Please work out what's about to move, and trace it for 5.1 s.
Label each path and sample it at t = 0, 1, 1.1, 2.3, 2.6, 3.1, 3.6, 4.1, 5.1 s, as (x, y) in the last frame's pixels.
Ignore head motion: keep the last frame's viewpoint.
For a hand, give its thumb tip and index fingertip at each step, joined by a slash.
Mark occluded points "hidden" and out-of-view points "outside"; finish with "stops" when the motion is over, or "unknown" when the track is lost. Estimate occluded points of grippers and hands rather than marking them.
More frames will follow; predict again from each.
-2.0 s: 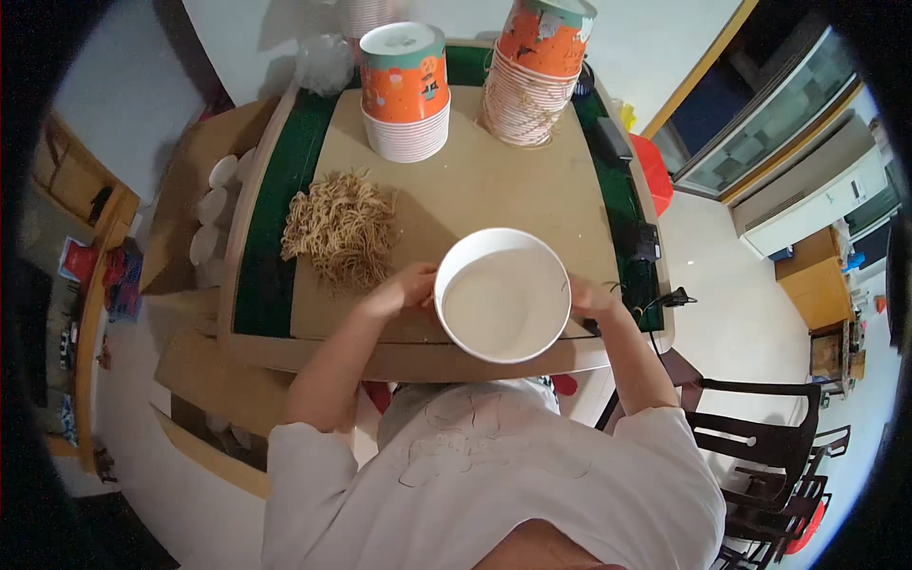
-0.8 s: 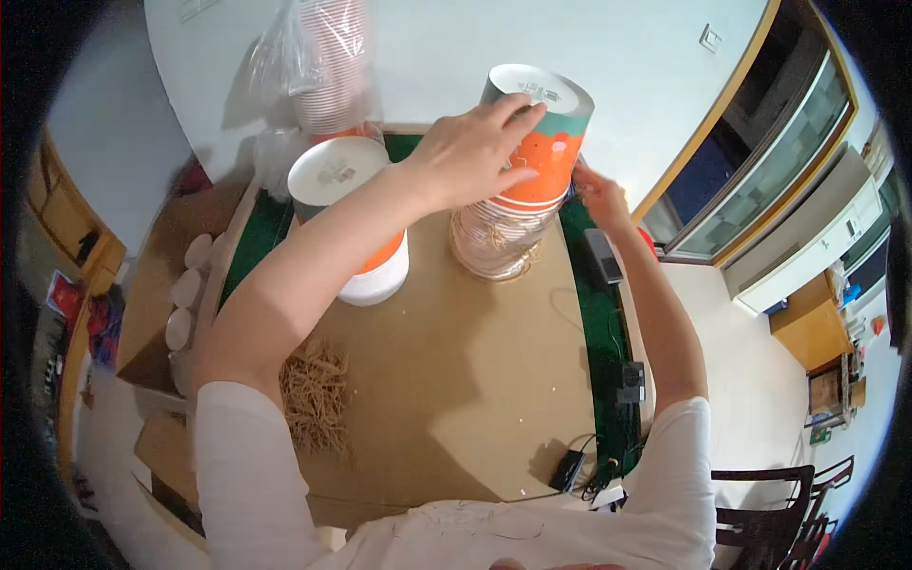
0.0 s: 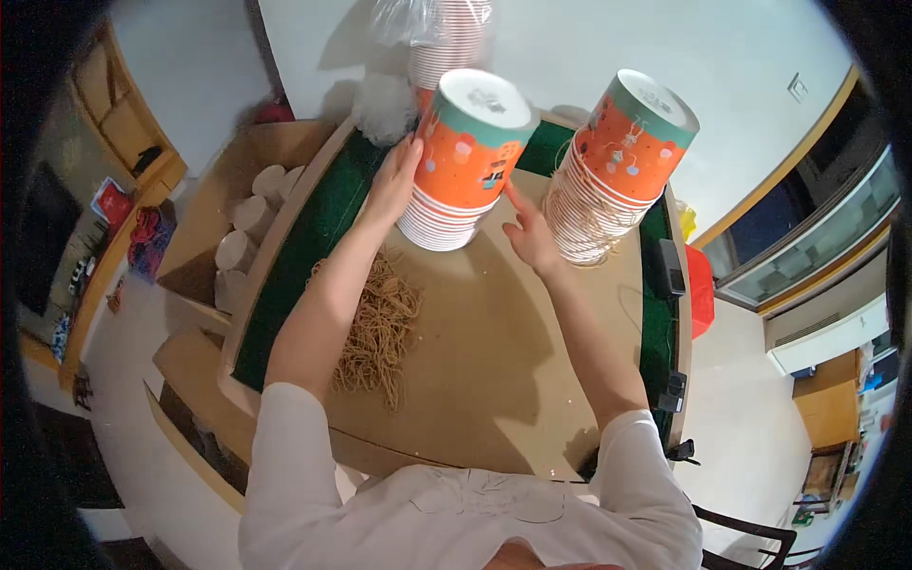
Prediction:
orange and teal paper bucket: (473, 140) (493, 366) stops
orange and teal paper bucket: hidden (524, 329) (525, 329) (610, 343) (602, 363) stops
piece of tan twine: hidden hidden hidden hidden hidden (346, 264) hidden hidden (469, 443)
left hand: (418, 140)/(421, 134) (437, 323)/(435, 313) (435, 330)/(435, 318) (387, 339)/(386, 334) (408, 306)/(410, 304) (342, 178)/(349, 178) (365, 260)/(365, 253) (367, 278)/(365, 277) (453, 441)/(451, 441)
right hand: (505, 232)/(507, 184) (592, 293)/(599, 281) (591, 302)/(597, 292) (663, 358)/(668, 352) (677, 398)/(680, 386) unknown

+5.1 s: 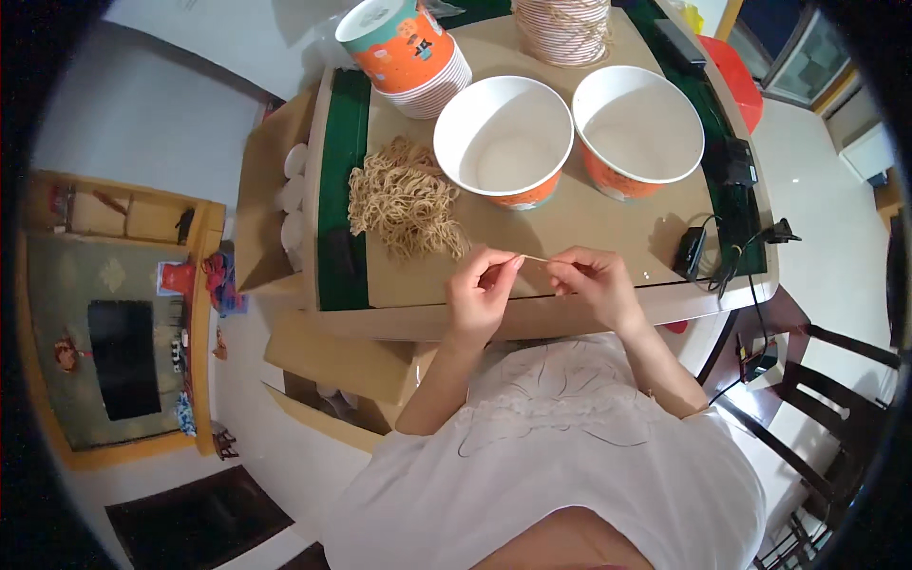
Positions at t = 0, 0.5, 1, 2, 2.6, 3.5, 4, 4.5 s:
orange and teal paper bucket: (504, 144) (504, 144) (505, 138) (517, 203) (532, 202) (516, 203) (522, 201) (516, 214)
piece of tan twine: (534, 258) (461, 254) (632, 284) (579, 277) (600, 296) (593, 238) (587, 233) (571, 245)
left hand: (518, 261)/(517, 262) (428, 235)/(427, 227) (538, 179)/(538, 152) (565, 280)/(564, 275) (576, 266)/(592, 245) (542, 224)/(548, 210) (549, 225)/(556, 213) (566, 202)/(567, 208)
right hand: (556, 263)/(549, 267) (703, 203)/(699, 232) (637, 241)/(639, 218) (584, 287)/(583, 276) (591, 252)/(579, 254) (574, 230)/(576, 229) (569, 233)/(575, 233) (554, 291)/(552, 280)

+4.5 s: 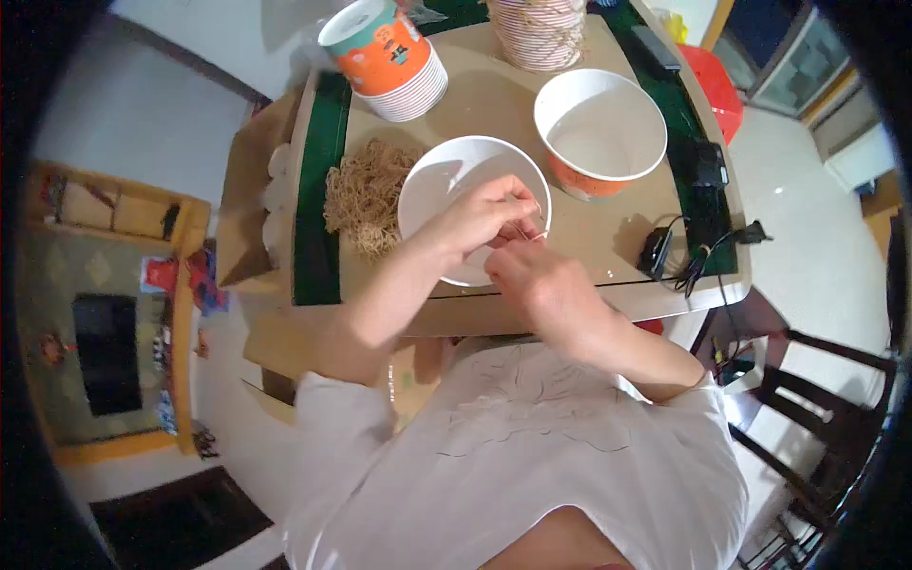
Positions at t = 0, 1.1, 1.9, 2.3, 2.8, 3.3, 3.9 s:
orange and teal paper bucket: (472, 208) (479, 202) (497, 177) (497, 190) (494, 200) stops
piece of tan twine: (527, 239) (523, 216) (541, 199) (523, 241) (508, 264) (534, 211) (531, 209)
left hand: (524, 199)/(526, 204) (505, 203)/(498, 197) (525, 223)/(525, 216) (531, 198)/(534, 204) (528, 203)/(534, 208) (515, 207)/(522, 203) (514, 204)/(516, 193)
right hand: (509, 283)/(506, 271) (528, 206)/(516, 196) (538, 199)/(539, 200) (548, 199)/(542, 195) (546, 209)/(535, 190) (545, 209)/(547, 207) (541, 206)/(542, 203)

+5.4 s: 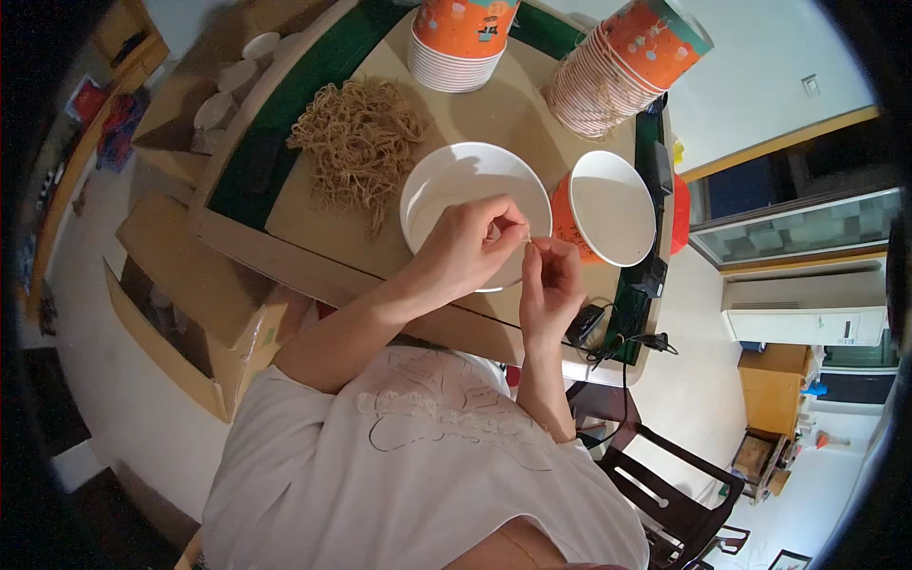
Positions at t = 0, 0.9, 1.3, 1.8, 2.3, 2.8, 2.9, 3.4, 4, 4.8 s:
orange and teal paper bucket: (475, 214) (476, 227) (479, 223) (492, 224) (467, 233) (486, 233) (504, 230) (497, 218) stops
piece of tan twine: (529, 239) (527, 237) (541, 248) (551, 265) (575, 249) (449, 188) (429, 218) (496, 265) (484, 314) (489, 261)
left hand: (520, 231)/(517, 230) (521, 227)/(517, 223) (532, 247)/(522, 241) (568, 266)/(564, 267) (629, 216)/(626, 221) (411, 227)/(391, 280) (419, 276)/(412, 320) (493, 278)/(516, 292) (472, 324)/(481, 327) (489, 244)/(497, 228)
right hand: (530, 246)/(537, 245) (530, 251)/(536, 245) (543, 255)/(551, 247) (537, 268)/(542, 260) (516, 282)/(517, 278) (497, 159)/(473, 133) (481, 157)/(457, 140) (547, 286)/(540, 268) (599, 314)/(600, 297) (528, 276)/(524, 267)

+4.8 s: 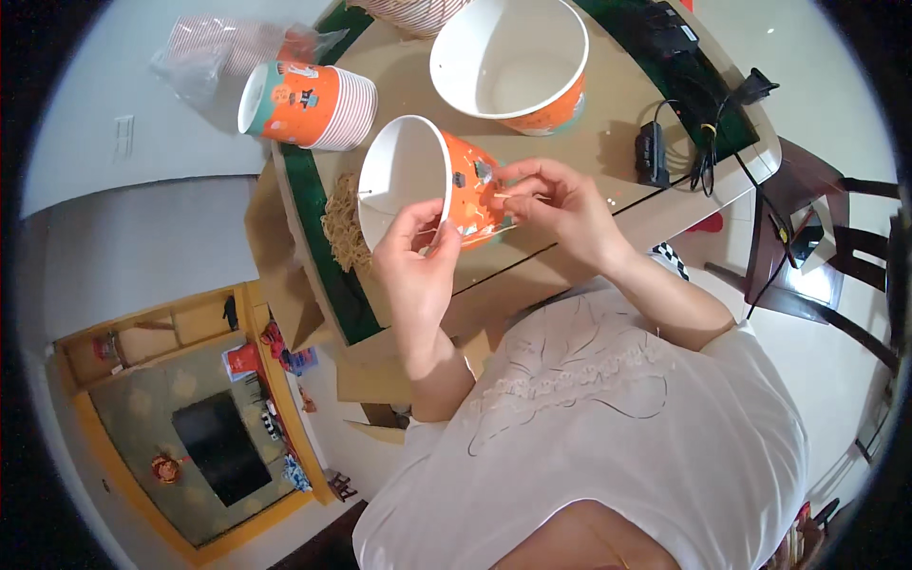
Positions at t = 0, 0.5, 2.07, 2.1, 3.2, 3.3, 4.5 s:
orange and teal paper bucket: (433, 188) (433, 195) (437, 191) (439, 191) (457, 202) (455, 201) (455, 185)
piece of tan twine: (463, 232) (443, 234) (501, 255) (501, 256) (508, 243) (507, 240) (519, 204)
left hand: (450, 221)/(442, 203) (479, 232)/(472, 213) (490, 221)/(490, 197) (488, 218)/(490, 196) (477, 186)/(479, 185) (475, 184)/(475, 181) (501, 230)/(514, 220)
right hand: (510, 201)/(502, 197) (499, 210)/(493, 204) (503, 211)/(507, 214) (504, 211)/(509, 215) (502, 200)/(502, 190) (502, 199)/(502, 190) (526, 188)/(524, 186)

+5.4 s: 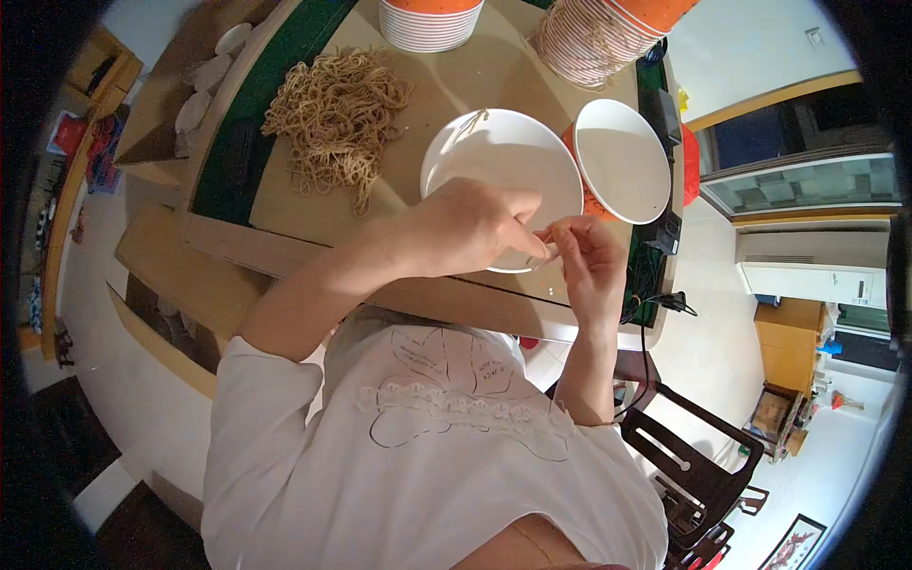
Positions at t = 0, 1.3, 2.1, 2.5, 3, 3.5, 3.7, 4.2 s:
orange and teal paper bucket: (502, 187) (482, 184) (482, 185) (483, 186) (477, 207) (477, 209) (479, 206) (473, 202)
piece of tan twine: (543, 251) (538, 235) (538, 228) (536, 221) (537, 219) (538, 222) (558, 230) (561, 248)
left hand: (510, 247)/(524, 250) (534, 226)/(533, 223) (527, 221)/(528, 215) (529, 216)/(530, 211) (530, 215)/(530, 207) (536, 208)/(531, 202) (537, 221)/(530, 215) (597, 232)/(592, 233)
right hand: (558, 231)/(553, 232) (542, 243)/(547, 221) (536, 235)/(546, 228) (532, 230)/(540, 228) (534, 228)/(538, 227) (536, 231)/(544, 226) (555, 233)/(564, 229) (545, 262)/(561, 245)

